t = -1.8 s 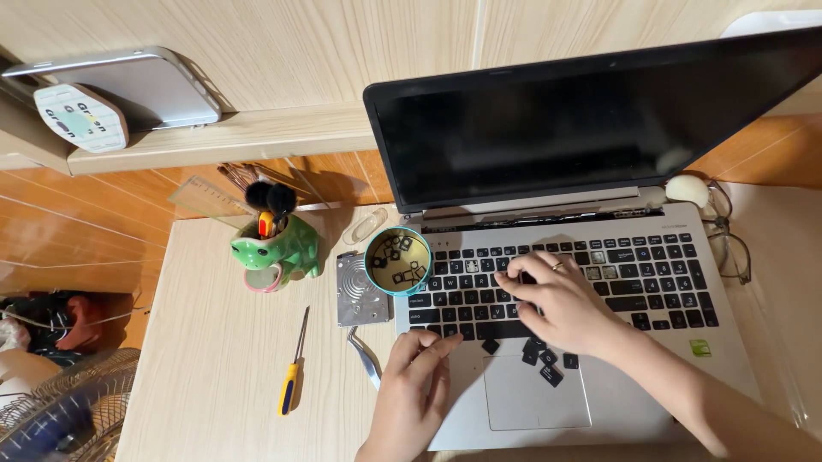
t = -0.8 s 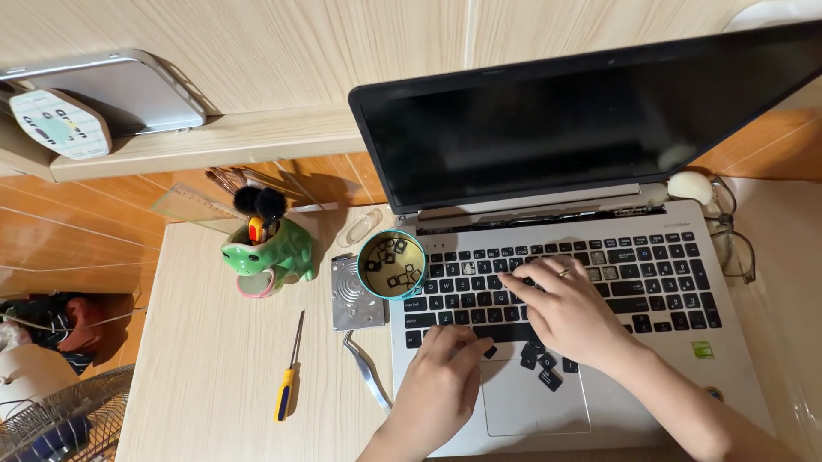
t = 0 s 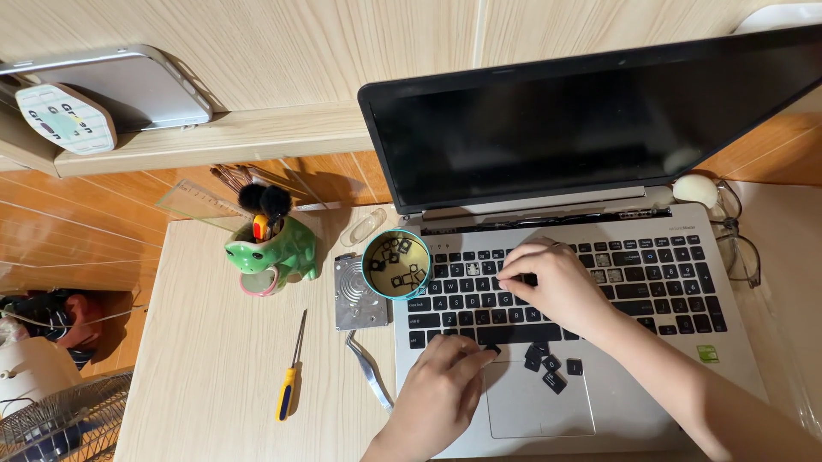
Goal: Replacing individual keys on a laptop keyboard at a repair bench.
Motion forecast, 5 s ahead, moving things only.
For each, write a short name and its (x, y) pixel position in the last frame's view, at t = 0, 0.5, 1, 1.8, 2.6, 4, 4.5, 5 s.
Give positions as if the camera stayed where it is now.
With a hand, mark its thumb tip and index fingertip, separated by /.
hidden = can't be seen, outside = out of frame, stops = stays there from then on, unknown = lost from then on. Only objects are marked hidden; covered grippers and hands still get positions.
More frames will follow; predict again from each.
curved metal tweezers: (367, 370) (367, 370) (367, 370) (367, 370) (367, 370) (367, 370) (353, 371) (497, 433)
left hand: (474, 380)/(489, 356) (476, 390)/(494, 363) (480, 385)/(498, 358) (493, 343)/(487, 291) (481, 354)/(474, 303) (306, 386)/(301, 382) (363, 372)/(351, 391) (498, 436)/(499, 445)
right hand: (502, 286)/(501, 278) (502, 284)/(502, 278) (507, 319)/(502, 282) (513, 325)/(509, 291) (539, 309)/(516, 291) (508, 409)/(495, 379) (526, 382)/(515, 356) (516, 397)/(512, 388)

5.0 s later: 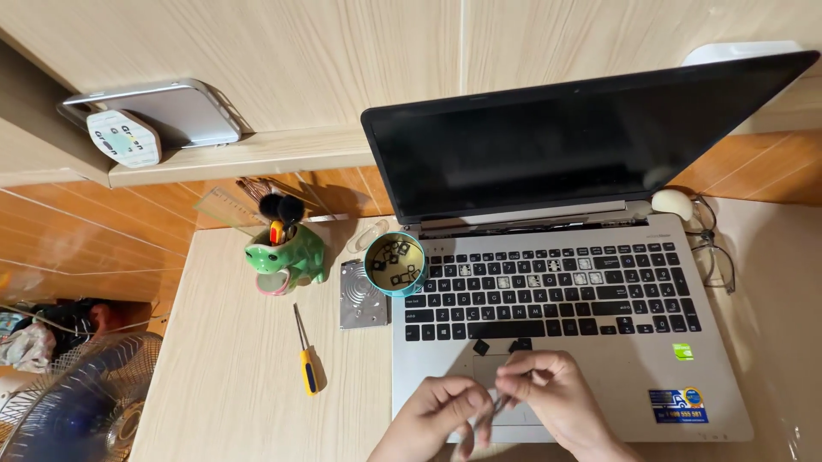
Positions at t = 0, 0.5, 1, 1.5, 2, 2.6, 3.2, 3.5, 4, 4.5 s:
curved metal tweezers: (485, 416) (438, 336) (446, 288) (455, 294) (452, 296) (443, 291) (467, 286) (467, 280) (352, 334) (339, 342)
left hand: (485, 416)/(486, 426) (460, 336)/(462, 326) (464, 286)/(462, 277) (471, 289)/(469, 284) (469, 289)/(471, 284) (464, 286)/(464, 276) (479, 285)/(476, 284) (483, 284)/(475, 284) (378, 328)/(384, 320) (359, 334)/(366, 332)
right hand: (505, 386)/(502, 377) (518, 326)/(512, 312) (500, 286)/(486, 271) (497, 294)/(492, 280) (496, 296)/(489, 280) (497, 297)/(489, 275) (500, 283)/(504, 276) (504, 294)/(506, 288) (498, 298)/(494, 285) (512, 308)/(522, 311)

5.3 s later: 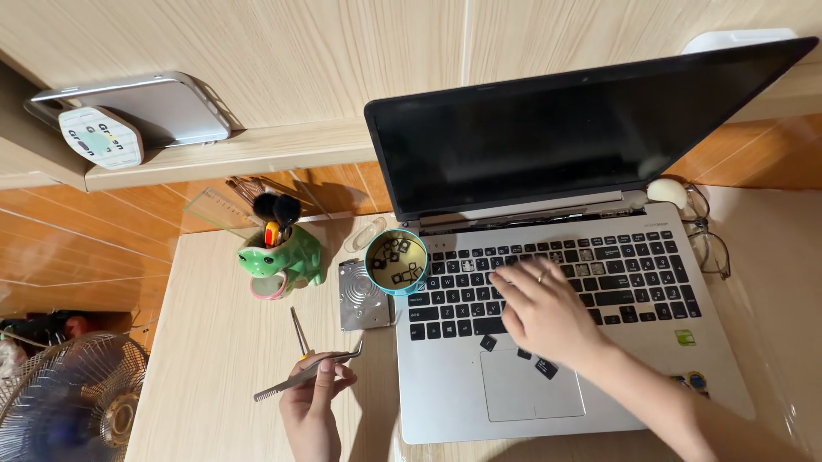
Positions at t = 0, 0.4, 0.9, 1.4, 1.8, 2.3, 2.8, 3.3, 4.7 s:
curved metal tweezers: (308, 372) (315, 367) (335, 362) (361, 380) (403, 395) stops
small black keycap: (488, 343) (488, 343) (488, 343) (488, 343) (488, 343) (493, 360) hidden hidden (491, 366)
left hand: (327, 363)/(336, 357) (331, 362)/(340, 356) (335, 363)/(330, 348) (350, 366)/(348, 346) (453, 363)/(459, 343) (490, 371)/(489, 355) (524, 364)/(528, 348) (507, 354)/(506, 341) (511, 348)/(505, 339)
right hand: (507, 304)/(499, 281) (470, 322)/(483, 287) (480, 313)/(483, 288) (559, 322)/(549, 300) (569, 375)/(568, 347) (571, 374)/(567, 355) (554, 382)/(555, 367) (565, 378)/(573, 366) (556, 335)/(548, 313)

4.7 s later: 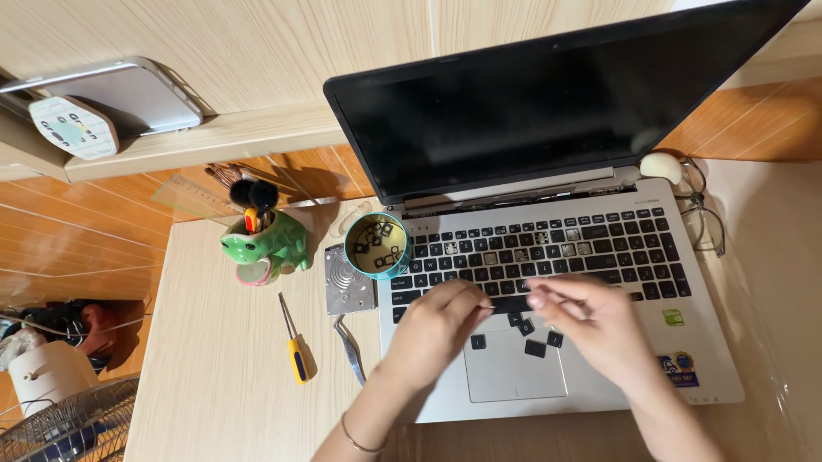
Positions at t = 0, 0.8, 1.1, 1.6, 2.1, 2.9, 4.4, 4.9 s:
round teal tin of key clips: (378, 245) (379, 249) (411, 295) (398, 289) stops
square black keycap: hidden (530, 266) (536, 268) (548, 272) (547, 270) (551, 278) (540, 310) (535, 307)
small black key hinge clip: hidden hidden hidden hidden hidden (453, 311) (520, 303) (518, 295)
left hand: (489, 316)/(482, 307) (407, 274)/(361, 216) (428, 327)/(401, 256) (387, 297)/(403, 274) (406, 304)/(404, 307) (439, 314)/(445, 306) (520, 312)/(494, 306) (519, 306)/(482, 305)
right hand: (537, 304)/(530, 283) (540, 267)/(531, 258) (547, 268)/(546, 269) (558, 272)/(547, 264) (556, 271)/(543, 262) (570, 279)/(545, 268) (572, 299)/(537, 300) (566, 292)/(541, 298)

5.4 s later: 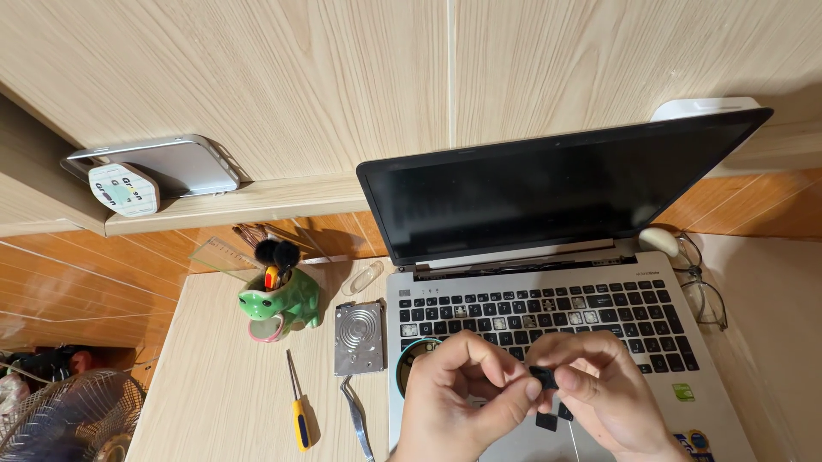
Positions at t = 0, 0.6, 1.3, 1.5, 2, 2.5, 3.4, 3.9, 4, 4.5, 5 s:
square black keycap: (545, 377) (550, 382) (553, 388) (556, 388) (556, 392) (558, 396) (553, 397) stops
left hand: (530, 387)/(494, 383) (532, 388)/(495, 385) (536, 388)/(486, 390) (538, 389)/(485, 392) (542, 388)/(482, 402) (539, 399)/(488, 398) (538, 406)/(489, 393) (537, 401)/(485, 393) (538, 401)/(485, 394) (536, 391)/(481, 401) (536, 391)/(481, 401)
right hand: (566, 375)/(547, 367) (554, 403)/(550, 369) (554, 404)/(553, 373) (556, 407)/(556, 374) (557, 412)/(558, 375) (557, 416)/(562, 378) (554, 418)/(557, 382) (553, 414)/(556, 380) (551, 414)/(555, 380) (550, 413)/(555, 377) (549, 407)/(558, 375)

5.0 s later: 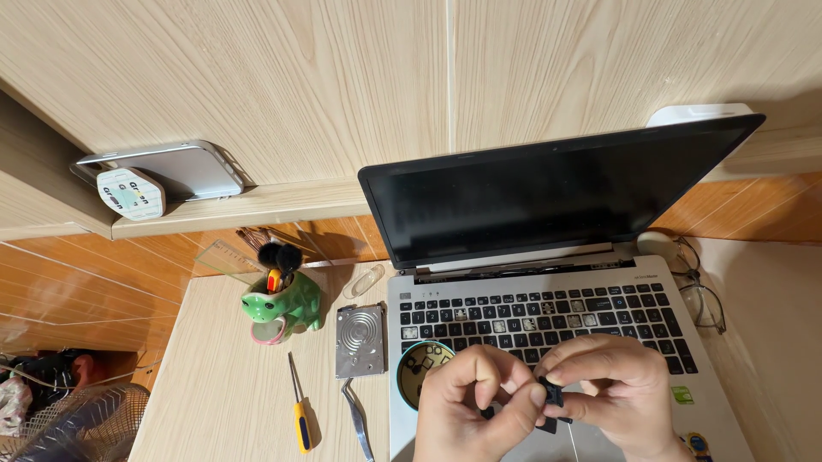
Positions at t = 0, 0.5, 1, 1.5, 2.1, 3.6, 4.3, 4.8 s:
square black keycap: (552, 393) (553, 393) (557, 390) (545, 377) (562, 376) (572, 365) (563, 360) (548, 357)
small black key hinge clip: hidden hidden hidden (535, 371) (516, 379) (533, 371) stops
left hand: (536, 392)/(482, 401) (538, 384)/(484, 408) (542, 388)/(485, 407) (534, 380)/(487, 401) (503, 379)/(488, 361) (539, 385)/(529, 357) (522, 386)/(520, 367) (513, 374)/(517, 359)
right hand: (550, 408)/(559, 375) (550, 408)/(560, 380) (559, 402)/(569, 375) (562, 394)/(552, 361) (593, 380)/(555, 353) (593, 378)/(562, 347) (579, 375)/(575, 354) (566, 372)/(557, 350)

